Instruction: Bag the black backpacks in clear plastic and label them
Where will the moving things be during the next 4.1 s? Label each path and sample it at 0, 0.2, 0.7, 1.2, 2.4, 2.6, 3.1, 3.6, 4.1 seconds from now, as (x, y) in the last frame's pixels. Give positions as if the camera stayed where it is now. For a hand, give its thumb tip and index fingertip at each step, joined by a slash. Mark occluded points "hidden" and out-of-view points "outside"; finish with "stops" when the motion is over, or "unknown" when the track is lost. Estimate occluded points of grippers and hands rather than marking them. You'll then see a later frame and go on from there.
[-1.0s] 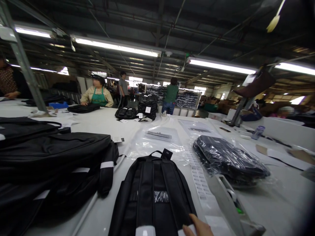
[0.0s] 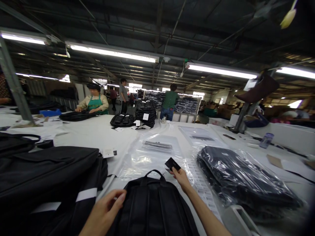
black backpack: (152, 218) (152, 218) (152, 218) (152, 218) (152, 218) (152, 218) (156, 211) (153, 213) (152, 217)
bunch of paper hang tags: (173, 165) (176, 163) (162, 177) hidden (169, 179) (171, 177) (184, 190) (182, 203) (166, 197)
left hand: (127, 196)/(126, 195) (157, 165)/(157, 169) (165, 177)/(166, 173) unknown
right hand: (172, 166)/(171, 169) (176, 164)/(174, 167) (180, 180)/(175, 165) (173, 163)/(170, 176) unknown

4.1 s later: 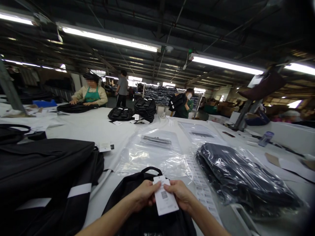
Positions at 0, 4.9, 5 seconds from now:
black backpack: (149, 215) hidden (151, 190)
right hand: (163, 184)/(164, 187) (172, 170)/(170, 169) (174, 165)/(172, 166)

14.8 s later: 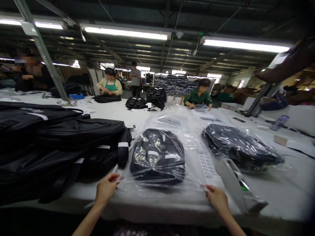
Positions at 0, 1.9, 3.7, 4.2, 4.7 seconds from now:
left hand: (123, 174)/(120, 175) (174, 210)/(174, 197) unknown
right hand: (205, 182)/(204, 184) (173, 194)/(168, 183) (155, 180)/(158, 168) (165, 175)/(161, 168) (166, 173)/(163, 166)

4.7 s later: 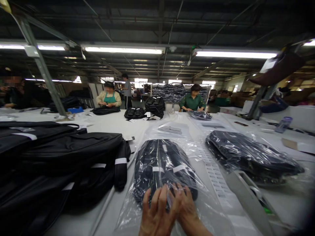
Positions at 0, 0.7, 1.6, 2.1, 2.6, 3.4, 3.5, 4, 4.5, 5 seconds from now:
left hand: (172, 216)/(178, 200) (160, 227)/(173, 210) (157, 230)/(173, 217) (161, 231)/(174, 218) (165, 231)/(174, 218) outside outside/(135, 219) (172, 214)/(178, 196) (172, 213)/(179, 195) (170, 204)/(180, 200)
right hand: (171, 197)/(166, 188) (176, 197)/(169, 188) outside/(203, 227) (176, 186)/(175, 171) (171, 192)/(165, 177) (169, 212)/(160, 192) (169, 212)/(160, 192) (167, 210)/(165, 183) (175, 210)/(174, 182) (178, 200)/(176, 188)

